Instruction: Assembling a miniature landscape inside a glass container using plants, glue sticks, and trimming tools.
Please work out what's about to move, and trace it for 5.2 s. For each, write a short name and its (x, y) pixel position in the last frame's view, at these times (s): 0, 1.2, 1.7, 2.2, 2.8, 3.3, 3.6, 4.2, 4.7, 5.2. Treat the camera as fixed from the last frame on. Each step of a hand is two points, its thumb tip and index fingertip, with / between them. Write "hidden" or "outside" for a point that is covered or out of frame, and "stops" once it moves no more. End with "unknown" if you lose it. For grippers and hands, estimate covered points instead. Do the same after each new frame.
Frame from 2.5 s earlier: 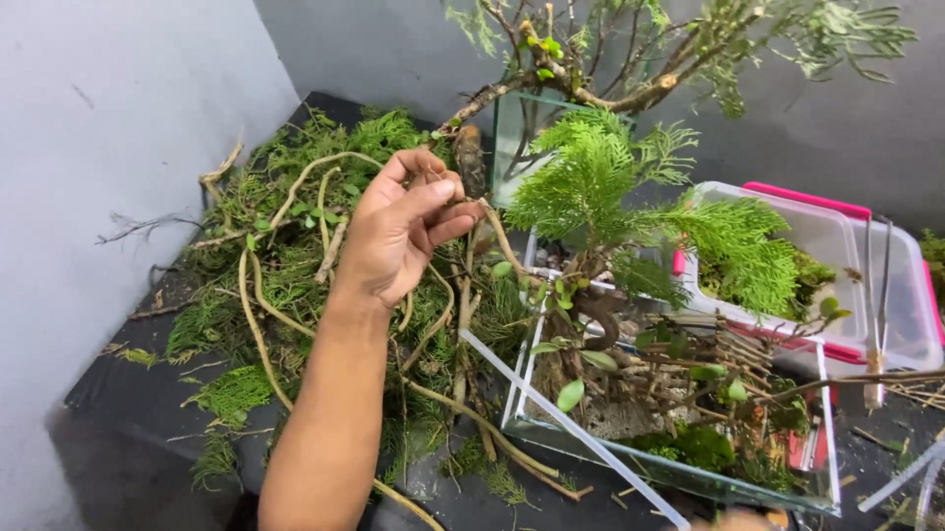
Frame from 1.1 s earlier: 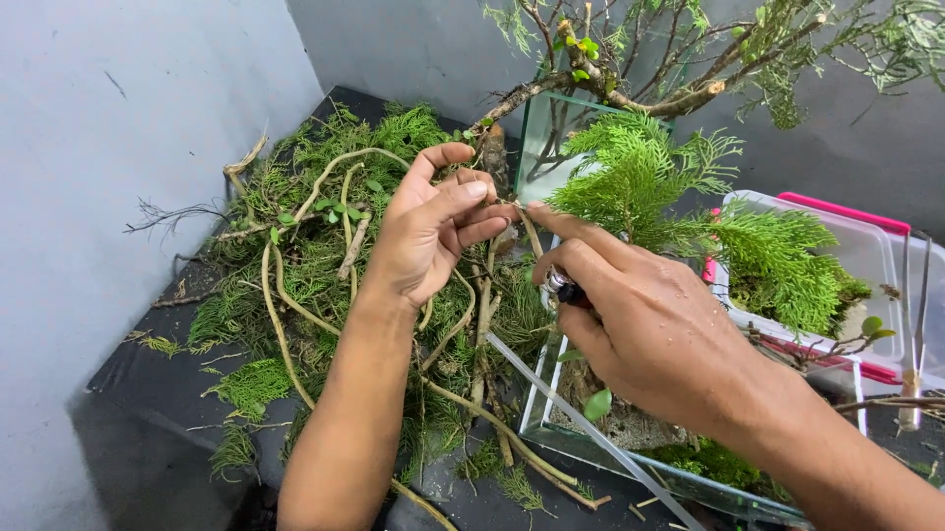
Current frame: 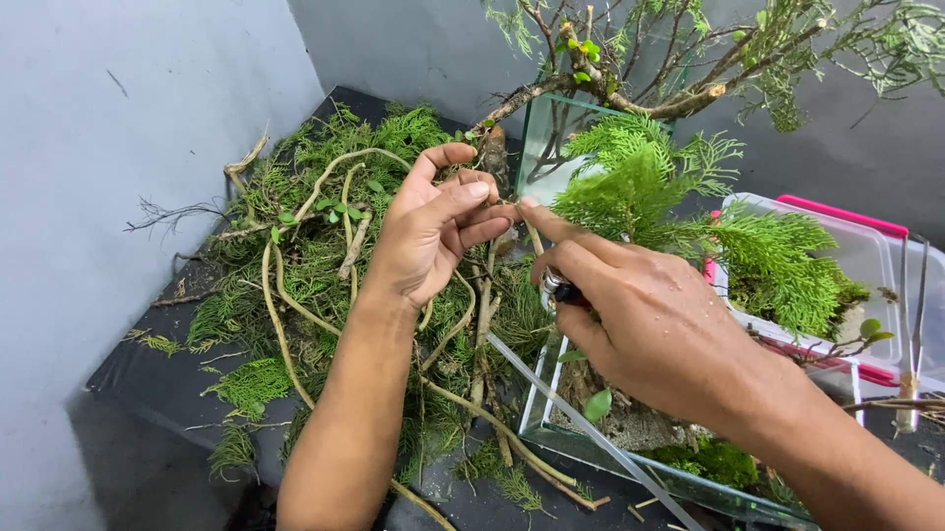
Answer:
red lighter: (564, 289) (562, 287) (602, 278) (679, 338) (849, 427) (935, 503) (937, 496) (943, 492) (941, 489) (898, 486)
left hand: (483, 187)/(466, 157) (482, 189)/(463, 153) (481, 188)/(464, 156) (477, 187)/(464, 154) (447, 172)/(445, 150) (401, 158)/(408, 142) (504, 246)/(497, 236) (427, 194)/(430, 204) (74, 188)/(135, 202) (253, 246)/(289, 272)
right hand: (567, 303)/(546, 287) (563, 309)/(541, 287) (580, 294)/(561, 276) (642, 343)/(626, 324) (791, 393)/(751, 389) (863, 470)/(807, 463) (861, 465)/(810, 457) (865, 464)/(807, 453) (870, 467)/(817, 448) (836, 466)/(799, 443)

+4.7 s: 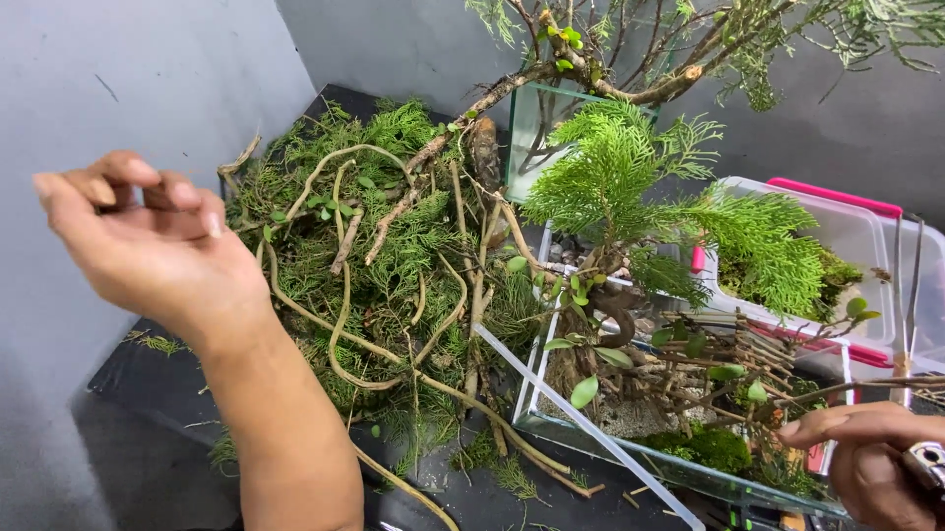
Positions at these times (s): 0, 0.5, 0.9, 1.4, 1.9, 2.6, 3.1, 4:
red lighter: (927, 466) (884, 468) (792, 492) (717, 498) (709, 494) (674, 519) outside (584, 518)
long translucent glue stick: (586, 426) (586, 426) (586, 426) (575, 415) (566, 407) (539, 411) (623, 446) (494, 410)
left hand: (49, 188)/(113, 201) (225, 240)/(264, 265) (388, 374)/(376, 345) (432, 388)/(412, 333) (472, 376)/(470, 359) (495, 397)/(504, 358) (659, 497)/(670, 459) (496, 436)/(511, 409)
right hand: (857, 446)/(805, 430) (818, 445)/(783, 424) (713, 480)/(702, 448) (663, 499)/(663, 452) (642, 500)/(664, 452) (613, 495)/(645, 493) outside (567, 520)/(571, 496)

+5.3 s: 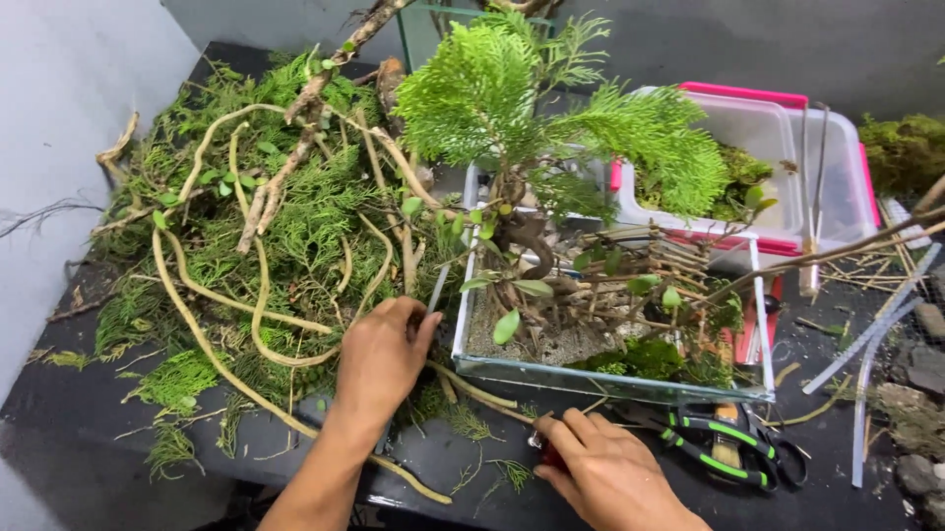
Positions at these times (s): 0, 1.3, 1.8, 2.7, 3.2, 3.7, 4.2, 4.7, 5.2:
red lighter: (546, 448) (571, 457) stops
long translucent glue stick: (428, 317) (452, 326) stops
small sprig with round green buds: hidden hidden hidden (770, 321) (789, 326) (807, 331) (680, 376) (634, 360) (636, 338)
left hand: (437, 316)/(425, 317) (426, 313)/(404, 296) (415, 313)/(396, 298) (406, 310)/(388, 293) (411, 308)/(395, 292) (398, 307)/(390, 297) (619, 428)/(619, 368) (645, 386)/(638, 347) (636, 362)/(650, 327)
right hand: (540, 469)/(540, 427) (738, 330)/(736, 324) (733, 328)/(728, 310) (784, 330)/(784, 323) (760, 313)/(761, 312) (826, 325)/(822, 330) (704, 370)/(693, 369) (655, 354)/(650, 354) (646, 363)/(650, 337)

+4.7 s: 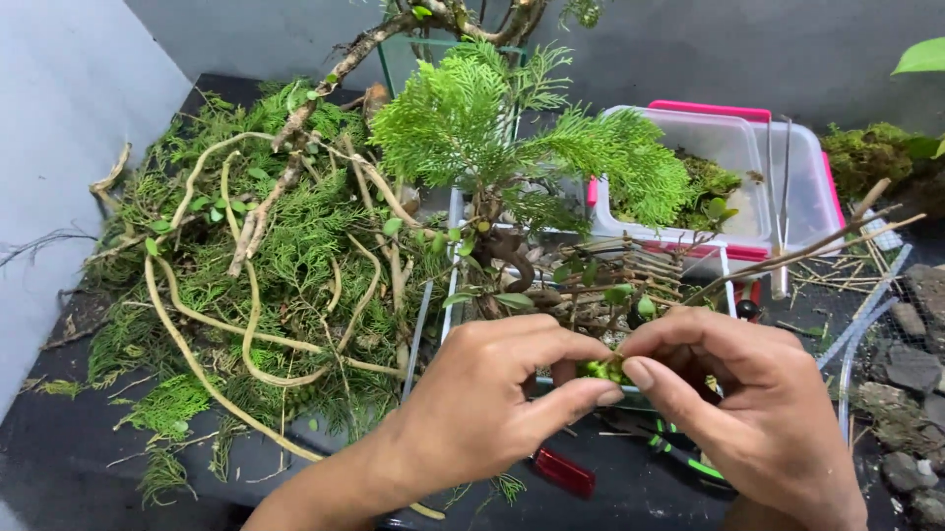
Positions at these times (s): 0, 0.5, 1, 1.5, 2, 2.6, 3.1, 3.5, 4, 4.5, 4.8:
small sprig with round green buds: (607, 369) (608, 348) (597, 361) (596, 367) (596, 374) (591, 372) (600, 375) (601, 379) (599, 389) (602, 381) (600, 382)
left hand: (615, 393)/(609, 356) (605, 370)/(619, 336) (610, 385)/(601, 352) (601, 382)/(592, 369) (609, 394)/(597, 364) (600, 388)/(593, 367) (587, 379)/(602, 351) (591, 373)/(592, 369) (591, 381)/(585, 381) stops
right hand: (628, 363)/(624, 363) (621, 371)/(623, 346) (619, 382)/(621, 365) (617, 390)/(618, 363) (616, 392)/(615, 367) (611, 385)/(616, 376) (612, 378)/(619, 376) (607, 375)/(612, 375) (599, 381)/(610, 381) (606, 391)/(611, 377) (605, 382)/(613, 378)

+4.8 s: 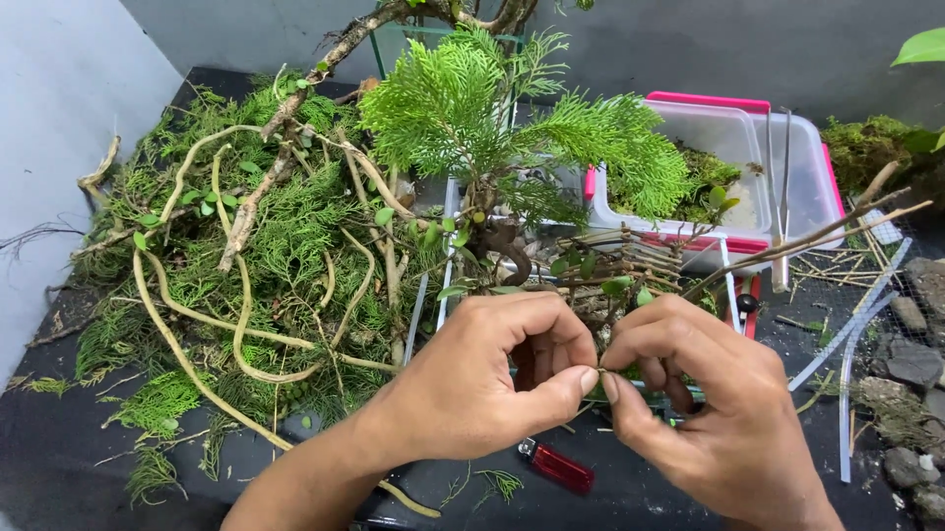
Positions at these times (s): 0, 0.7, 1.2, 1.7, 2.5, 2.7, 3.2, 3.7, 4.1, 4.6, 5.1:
small sprig with round green buds: (600, 373) (591, 373) (567, 352) (575, 347) (578, 348) (575, 351) (564, 358) (572, 363) (573, 362) (572, 360) (573, 353)
black-handled scissors: hidden hidden (768, 452) (773, 457) (938, 499) (801, 494) (629, 462) (618, 456) (616, 451) (616, 448) (616, 437)
left hand: (589, 376)/(582, 378) (580, 369)/(570, 371) (554, 349)/(538, 354) (559, 339)/(555, 339) (564, 342)/(558, 339) (564, 347)/(546, 345) (552, 359)/(537, 353) (563, 365)/(552, 356) (563, 371)/(554, 357) (556, 354)/(554, 348) (559, 343)/(557, 335)
right hand: (604, 374)/(613, 370) (736, 398)/(735, 358) (789, 453)/(804, 447) (755, 471)/(784, 483) (901, 504)/(871, 488) (790, 528)/(732, 485) (654, 529)/(585, 476) (636, 501)/(580, 473) (628, 510)/(587, 474) (634, 514)/(583, 467) (634, 501)/(587, 468)

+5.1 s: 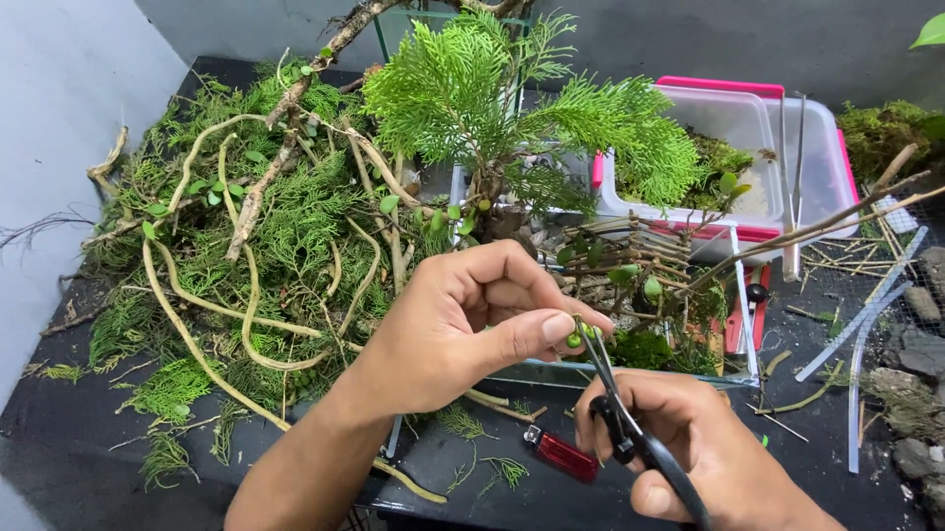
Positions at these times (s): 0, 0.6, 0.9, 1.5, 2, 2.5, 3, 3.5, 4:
small sprig with round green buds: (580, 335) (590, 367) (586, 373) (566, 388) (565, 388) (567, 389) (567, 389) (564, 396) (560, 409)
black-handled scissors: (623, 420) (609, 418) (605, 424) (581, 439) (580, 437) (581, 439) (579, 439) (592, 446) (590, 440)
left hand: (567, 324)/(564, 317) (572, 363)/(570, 360) (570, 371)/(566, 369) (551, 386)/(546, 382) (548, 383)/(547, 376) (549, 387)/(548, 384) (544, 386)/(544, 380) (546, 393)/(541, 383) (547, 409)/(543, 401)
right hand: (640, 481)/(594, 451) (589, 486)/(620, 443) (582, 489)/(630, 446) (555, 490)/(619, 460) (554, 491)/(616, 457) (555, 498)/(619, 461) (554, 498)/(615, 459) (564, 492)/(621, 465) (579, 494)/(615, 468)

